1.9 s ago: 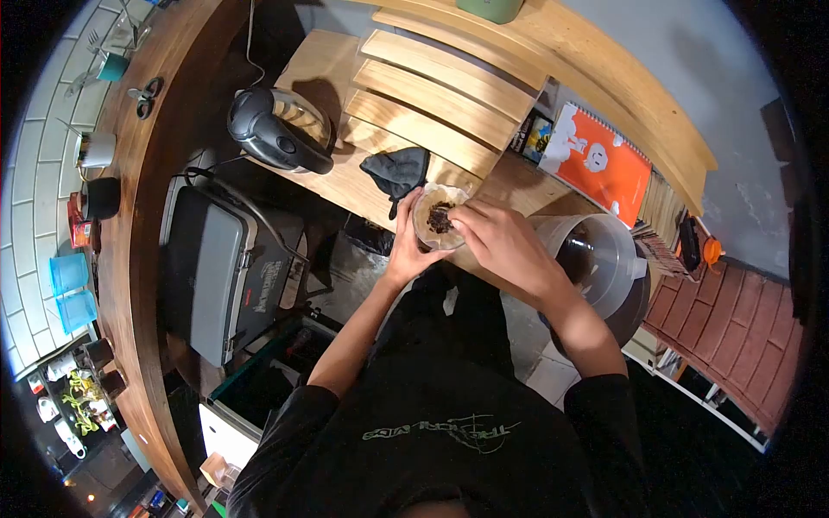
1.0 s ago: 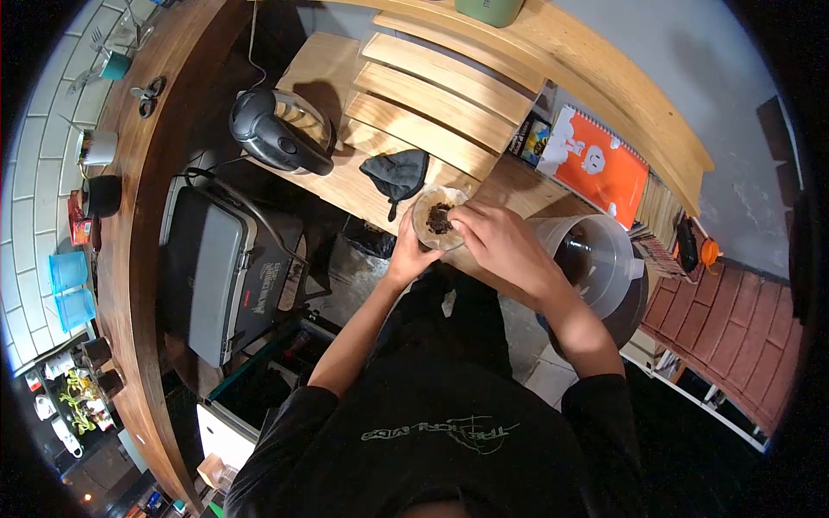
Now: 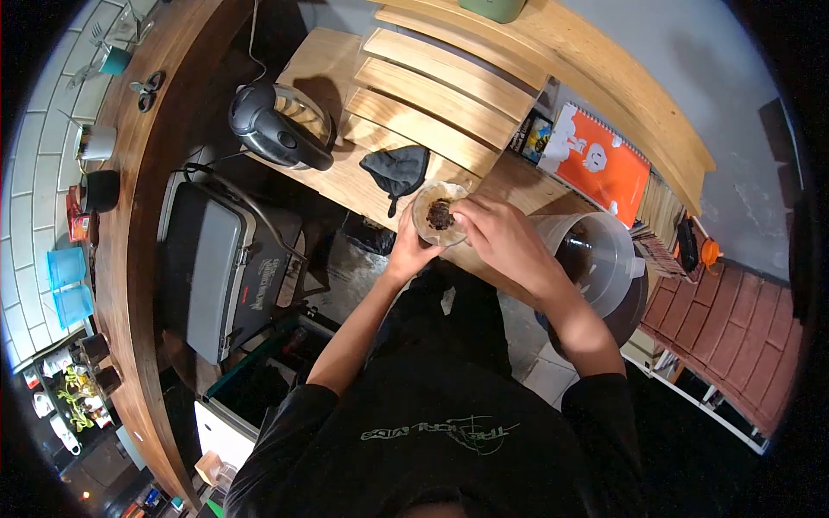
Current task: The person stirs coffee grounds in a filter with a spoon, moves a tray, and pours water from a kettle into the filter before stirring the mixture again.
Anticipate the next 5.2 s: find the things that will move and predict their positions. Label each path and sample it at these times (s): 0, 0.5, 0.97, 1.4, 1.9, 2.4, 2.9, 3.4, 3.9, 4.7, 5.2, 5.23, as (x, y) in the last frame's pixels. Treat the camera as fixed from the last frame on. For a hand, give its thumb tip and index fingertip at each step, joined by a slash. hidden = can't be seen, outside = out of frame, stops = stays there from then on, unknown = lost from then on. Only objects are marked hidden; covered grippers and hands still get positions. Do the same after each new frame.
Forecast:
metal spoon: (449, 210) (445, 214) (442, 216) (443, 214) (444, 213) (444, 212) (445, 210) (445, 212) (449, 207) (448, 213) (460, 224) (460, 225)
black cloth: (396, 170) (396, 170) (396, 170) (396, 170) (396, 170) (395, 169) (362, 171) stops
left hand: (447, 244)/(428, 195) (448, 245)/(427, 196) (450, 244)/(427, 195) (447, 245)/(426, 194) (423, 239)/(384, 192) (400, 193)/(394, 172) (403, 211)/(379, 184) (457, 245)/(426, 192) (457, 233)/(435, 193) (454, 236)/(437, 198) (442, 244)/(408, 197) (438, 245)/(407, 204)
right hand: (460, 219)/(456, 210) (458, 219)/(454, 211) (457, 222)/(451, 214) (457, 224)/(453, 217) (456, 223)/(453, 216) (456, 222)/(454, 217) (457, 222)/(455, 216) (460, 226)/(455, 220) (464, 222)/(458, 214) (458, 230)/(456, 220) (476, 247)/(474, 219) (476, 245)/(475, 218)

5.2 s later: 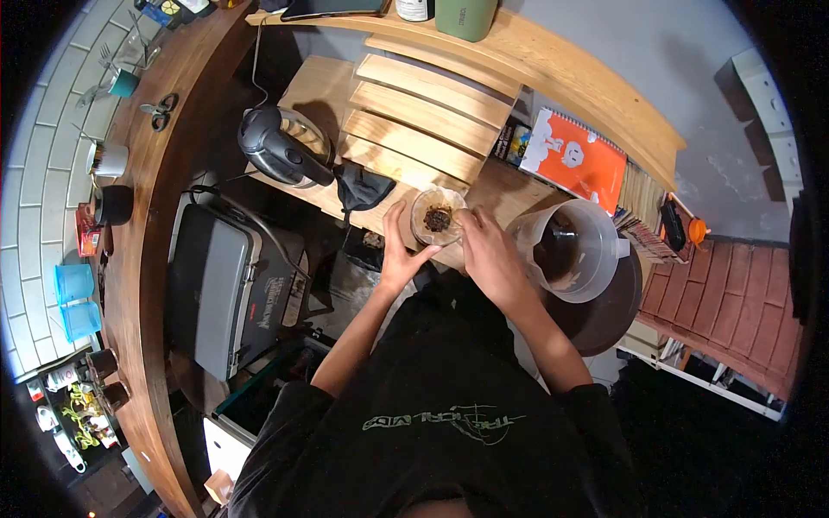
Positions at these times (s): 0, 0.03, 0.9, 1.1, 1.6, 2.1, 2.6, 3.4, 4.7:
glass coffee server with dripper and paper filter: (438, 218) (438, 218) (439, 219) (440, 220) (438, 222) (439, 226) (420, 266) (166, 342) (85, 295)
metal spoon: (452, 221) (452, 222) (459, 239) (459, 239) (457, 243) (459, 248) (448, 288) (167, 363) (84, 301)
left hand: (438, 245)/(404, 204) (434, 247)/(403, 210) (449, 249)/(418, 196) (443, 245)/(425, 197) (436, 246)/(426, 208) (440, 251)/(428, 211) (427, 298)/(399, 253) (181, 373)/(154, 332) (101, 308)/(92, 287)
right hand: (468, 240)/(464, 215) (467, 239)/(465, 214) (475, 272)/(489, 246) (488, 267)/(493, 249) (455, 243)/(451, 241) (467, 241)/(456, 248) (457, 285)/(453, 296) (195, 357)/(198, 344) (98, 297)/(106, 308)

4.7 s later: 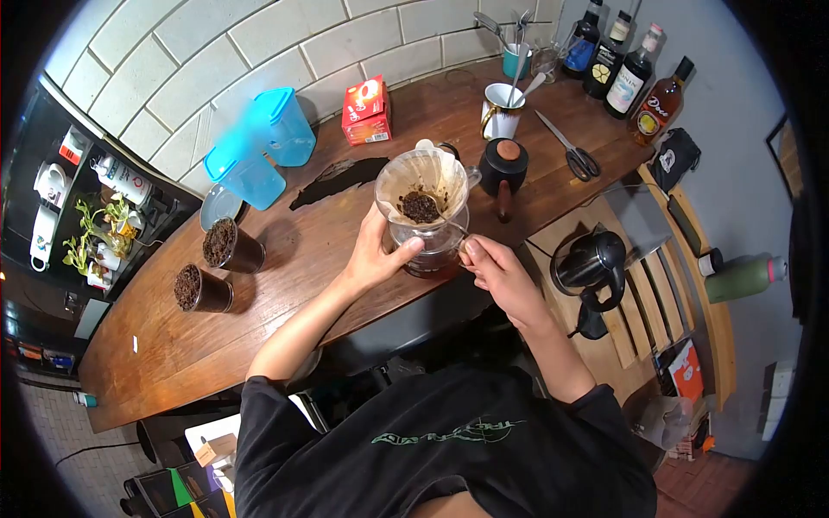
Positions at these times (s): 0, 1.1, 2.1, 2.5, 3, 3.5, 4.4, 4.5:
black gooseneck kettle with wooden handle: (503, 167) (503, 167) (529, 166) (549, 127) (518, 110) (506, 104) (532, 117) (525, 116)
left hand: (424, 242)/(412, 200) (423, 257)/(395, 196) (430, 264)/(395, 195) stops
right hand: (468, 243)/(467, 266) (537, 222)/(540, 224) (552, 182)/(543, 202) (583, 148)/(569, 177) (550, 133)/(543, 163) (539, 129)/(533, 157) (567, 139)/(563, 171) (561, 138)/(557, 171)

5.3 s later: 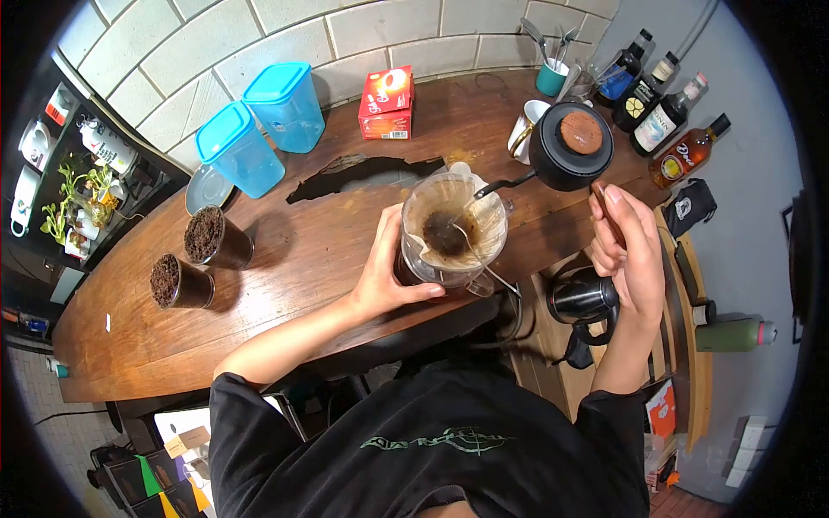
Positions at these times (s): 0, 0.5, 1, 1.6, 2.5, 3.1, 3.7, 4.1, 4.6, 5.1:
black gooseneck kettle with wooden handle: (577, 158) (575, 161) (581, 186) (550, 199) (591, 175) (582, 153) (557, 138) (558, 143) (580, 170) (573, 186)

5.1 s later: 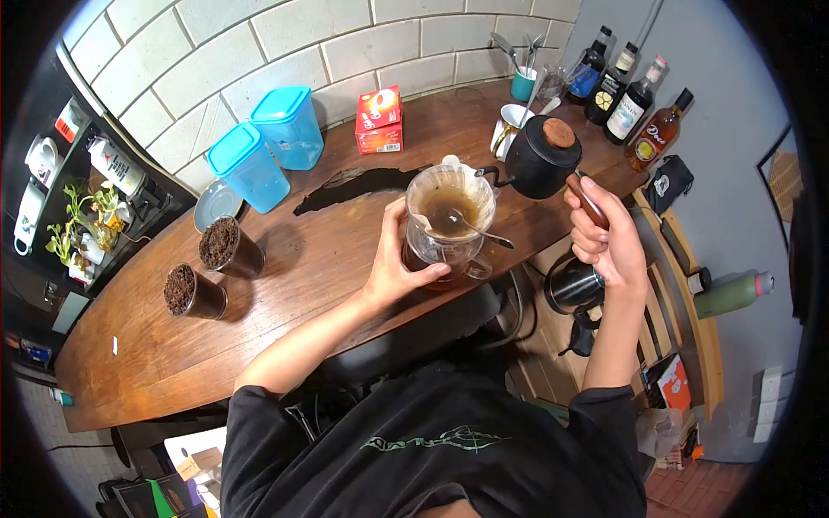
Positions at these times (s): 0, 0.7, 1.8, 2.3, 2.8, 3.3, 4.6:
metal spoon: (481, 232) (481, 232) (481, 232) (481, 232) (474, 211) (470, 198) (467, 212)
black gooseneck kettle with wooden handle: (543, 157) (549, 191) (530, 193) (501, 172) stops
left hand: (450, 270)/(412, 198) (450, 269)/(416, 198) (451, 275)/(416, 195) (452, 272)/(429, 212) stops
right hand: (590, 175)/(578, 203) (576, 205)/(567, 222) (555, 207)/(546, 227) (505, 250)/(530, 226) (498, 216)/(499, 205) (494, 204)/(499, 196) (488, 211)/(496, 211)

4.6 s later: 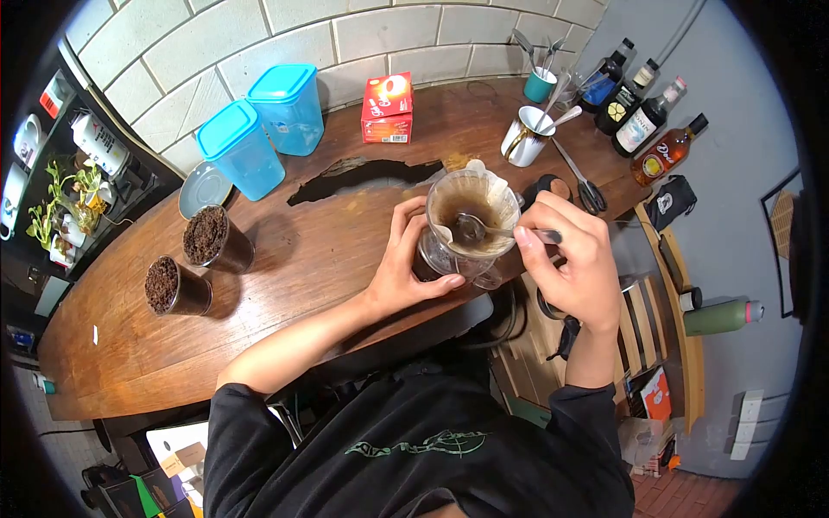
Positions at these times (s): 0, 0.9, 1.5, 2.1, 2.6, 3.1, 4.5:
metal spoon: (499, 231) (509, 212) (515, 213) (501, 228) (514, 217) (520, 209) (505, 220)
left hand: (462, 282)/(442, 214) (401, 213)/(404, 204) (460, 280)/(444, 217) stops
right hand: (521, 232)/(528, 232) (530, 221)/(539, 213) (534, 197)/(536, 211) (520, 228)/(528, 228) (531, 215)/(542, 221) (547, 187)/(542, 214) (521, 218)/(531, 214)

